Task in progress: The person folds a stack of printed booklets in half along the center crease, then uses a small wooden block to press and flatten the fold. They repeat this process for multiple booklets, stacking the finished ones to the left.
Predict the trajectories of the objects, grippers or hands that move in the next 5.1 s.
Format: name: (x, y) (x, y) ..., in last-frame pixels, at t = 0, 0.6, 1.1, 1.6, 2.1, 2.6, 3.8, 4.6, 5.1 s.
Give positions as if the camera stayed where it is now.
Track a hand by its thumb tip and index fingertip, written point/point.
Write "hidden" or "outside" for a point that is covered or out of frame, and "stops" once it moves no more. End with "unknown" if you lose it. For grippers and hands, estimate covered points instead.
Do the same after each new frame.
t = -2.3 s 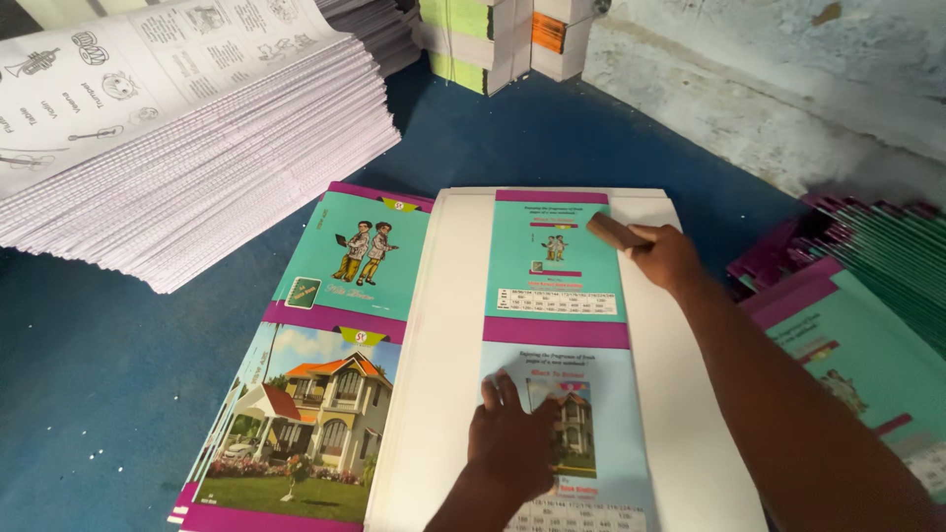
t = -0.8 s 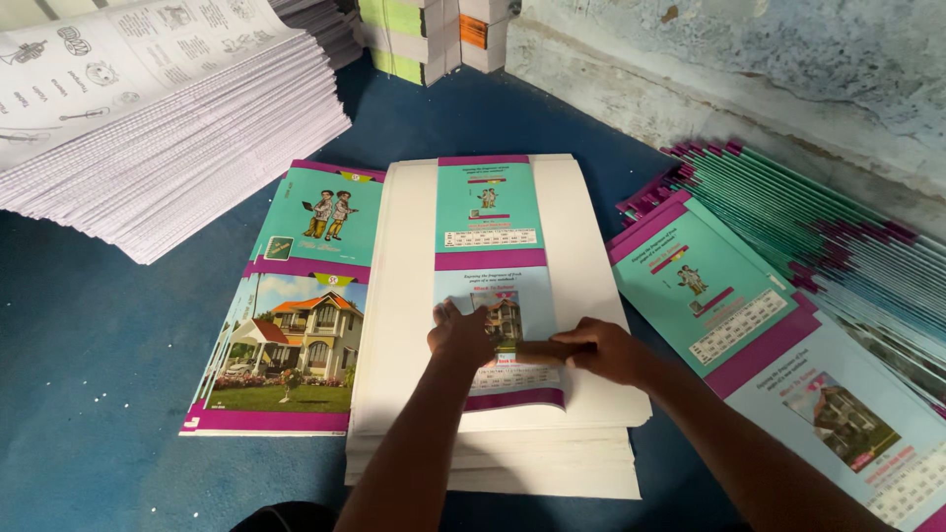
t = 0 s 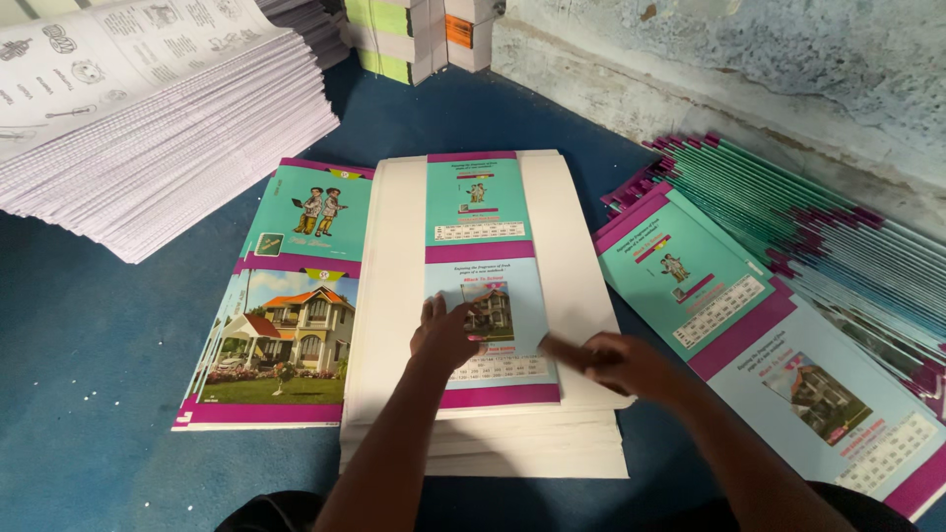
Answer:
small wooden block: (576, 359) (647, 431) stops
printed teal and purple booklet cover: (485, 269) (484, 269) (483, 269) (479, 266) (456, 261) (413, 248) (284, 274) (291, 278) (291, 278)
printed teal and purple booklet cover: hidden hidden hidden hidden (490, 275) (490, 275) (490, 275) (481, 270) (488, 255)
left hand: (484, 355)/(475, 309) (482, 358)/(472, 305) (497, 354)/(476, 308) (549, 343)/(496, 299) (511, 320)/(497, 316) (420, 297)/(417, 294) (200, 317)/(191, 292) (292, 304)/(297, 307) (355, 310)/(357, 315)
right hand: (587, 376)/(582, 357) (639, 405)/(642, 407) (614, 337)/(617, 336) (569, 357)/(560, 331) (554, 364)/(545, 324) (560, 356)/(553, 319) (594, 336)/(622, 319) (597, 324)/(624, 295) (621, 297)/(624, 281)

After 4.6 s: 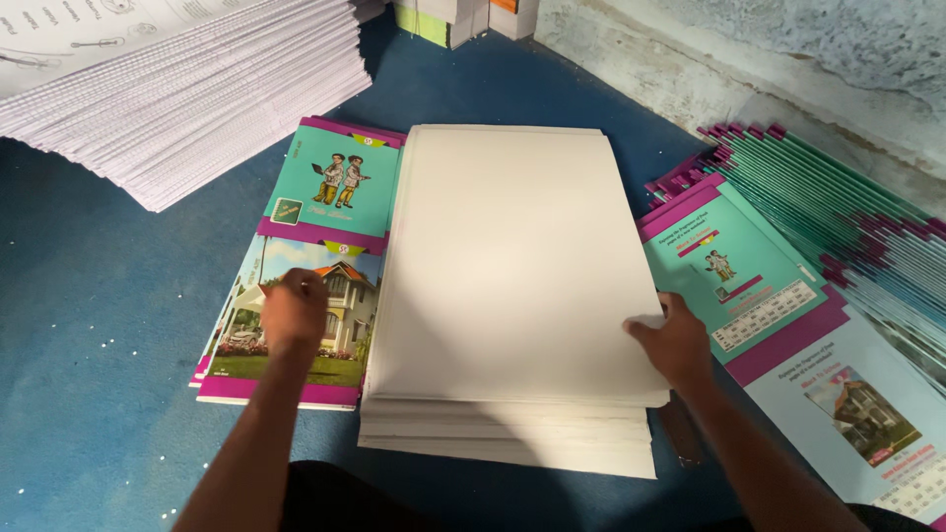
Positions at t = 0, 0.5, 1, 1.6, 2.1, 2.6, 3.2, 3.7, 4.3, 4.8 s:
printed teal and purple booklet cover: (511, 256) (519, 241) (536, 261) (523, 263) (549, 255) (506, 234) (509, 235) (503, 241) (500, 243) (499, 248)
left hand: (311, 276)/(315, 279) (375, 287)/(376, 292) (417, 321)/(406, 299) (440, 327)/(425, 303) (447, 320)/(458, 295) (469, 287)/(466, 304) (463, 299)/(446, 288) (460, 316)/(418, 274) (452, 318)/(423, 278) (458, 313)/(458, 305)
right hand: (624, 320)/(656, 293) (653, 295)/(657, 277) (660, 307)/(669, 282) (590, 298)/(606, 260) (547, 308)/(540, 267) (482, 325)/(477, 293) (507, 264)/(536, 213) (494, 271)/(521, 220) (489, 273)/(513, 221) (488, 286)/(511, 235)

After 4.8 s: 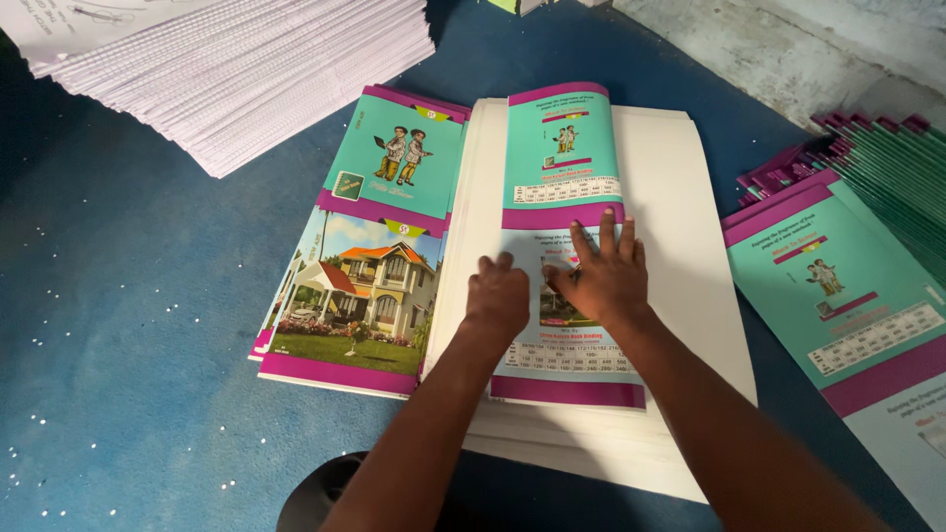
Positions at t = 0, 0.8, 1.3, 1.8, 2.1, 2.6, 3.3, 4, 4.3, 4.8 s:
small wooden block: (749, 457) (749, 457) (749, 457) (749, 457) (749, 457) (776, 415) (643, 303) (615, 256) (612, 220) (609, 178)
printed teal and purple booklet cover: (566, 239) (557, 237) (555, 236) (553, 233) (552, 232) (554, 232) (556, 234) (555, 237) (555, 245) (556, 256)
left hand: (513, 304)/(512, 295) (534, 324)/(519, 284) (557, 337)/(536, 282) (552, 338)/(538, 281) (550, 337)/(534, 278) (550, 338)/(534, 278) (552, 341)/(546, 277) (552, 352)/(550, 285) (554, 357)/(549, 289) (557, 367)/(544, 299)
right hand: (546, 277)/(575, 223) (535, 279)/(563, 232) (621, 265)/(617, 242) (740, 411)/(752, 398) (725, 440)/(740, 428) (761, 413)/(754, 387) (659, 318)/(632, 277) (624, 271)/(608, 241) (623, 239)/(606, 209) (623, 199)/(612, 169)

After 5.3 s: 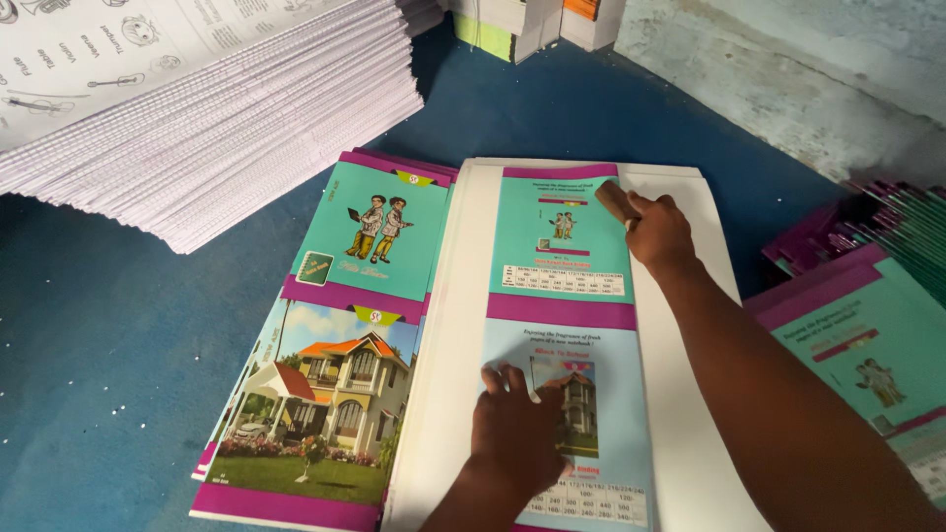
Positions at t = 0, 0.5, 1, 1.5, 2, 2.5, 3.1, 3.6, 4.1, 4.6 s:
small wooden block: (621, 205) (624, 183) (621, 199) (620, 255) (620, 307) (621, 367) (630, 472) (643, 524) (650, 525) (789, 493)
printed teal and purple booklet cover: (562, 334) (566, 342) (565, 340) (561, 331) (558, 320) (555, 314) stops
left hand: (565, 474)/(546, 382) (564, 484)/(545, 394) (566, 477)/(545, 386) (561, 459)/(551, 377) (552, 439)/(548, 362) (551, 424)/(542, 350) (547, 417)/(542, 343) (550, 416)/(545, 339) (545, 413)/(539, 340) (628, 407)/(561, 341)
right hand: (630, 223)/(630, 192) (630, 194)/(629, 173) (633, 216)/(630, 185) (634, 265)/(620, 236) (630, 310)/(614, 281) (633, 362)/(610, 331) (637, 440)/(608, 415) (647, 470)/(610, 455) (653, 494)/(624, 460) (764, 450)/(760, 431)

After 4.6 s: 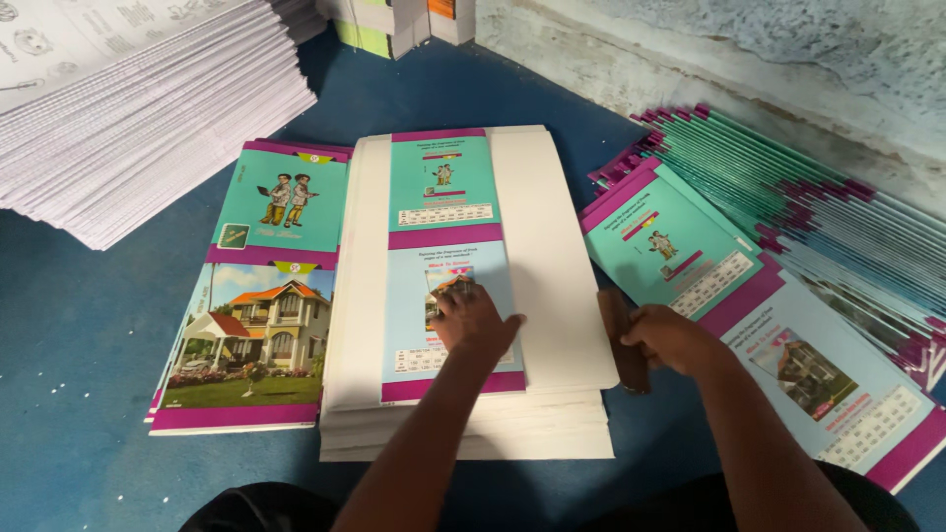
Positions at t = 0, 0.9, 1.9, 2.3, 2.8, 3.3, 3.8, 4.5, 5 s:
small wooden block: (624, 341) (652, 390) stops
printed teal and purple booklet cover: (448, 256) (399, 251) (277, 242) (269, 247) (266, 271) stops
printed teal and purple booklet cover: hidden (474, 254) (474, 254) (474, 254) (477, 254) (481, 252) (485, 248) (486, 257) (493, 259)
left hand: (521, 322)/(463, 281) (457, 305)/(446, 317) (226, 269)/(219, 262) (208, 310)/(200, 265) (211, 344)/(177, 309) (306, 317)/(287, 297) (361, 321)/(355, 309) (401, 332)/(391, 305) (410, 331)/(409, 304)
right hand: (624, 335)/(624, 325) (593, 325)/(608, 323) (597, 321)/(610, 317) (596, 322)/(616, 320) (591, 323)/(620, 310) (599, 299)/(609, 291) (605, 297)/(624, 271) (579, 287)/(593, 240) (538, 298)/(557, 256)

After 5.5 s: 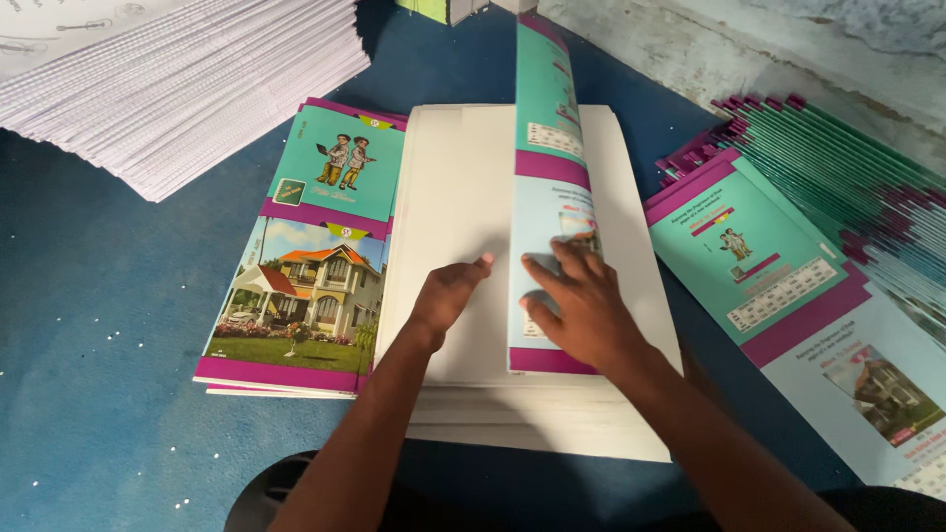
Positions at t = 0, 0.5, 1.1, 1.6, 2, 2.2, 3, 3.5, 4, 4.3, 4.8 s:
small wooden block: (701, 384) (701, 384) (701, 384) (701, 384) (701, 384) (701, 384) (701, 384) (701, 384) (701, 384) (701, 384) (705, 329)
printed teal and purple booklet cover: (553, 214) (530, 203) (528, 222) (527, 223) (527, 226) (526, 227) (522, 229) (518, 229) (514, 229) stops
left hand: (488, 264)/(487, 277) (488, 272)/(488, 282) (480, 297)/(452, 292) (474, 299)/(450, 288) (470, 299)/(451, 288) (461, 297)/(451, 280) (506, 319)/(487, 282) (503, 325)/(503, 275) (497, 320)/(501, 271) (508, 319)/(500, 264) (515, 323)/(502, 259)
right hand: (528, 304)/(528, 261) (529, 253)/(536, 211) (522, 256)/(543, 205) (514, 260)/(536, 208) (511, 259)/(533, 209) (511, 262)/(531, 211) (509, 275)/(528, 229) (532, 262)/(542, 243) (659, 293)/(665, 268) (671, 381)/(693, 347) (684, 321)/(693, 304)

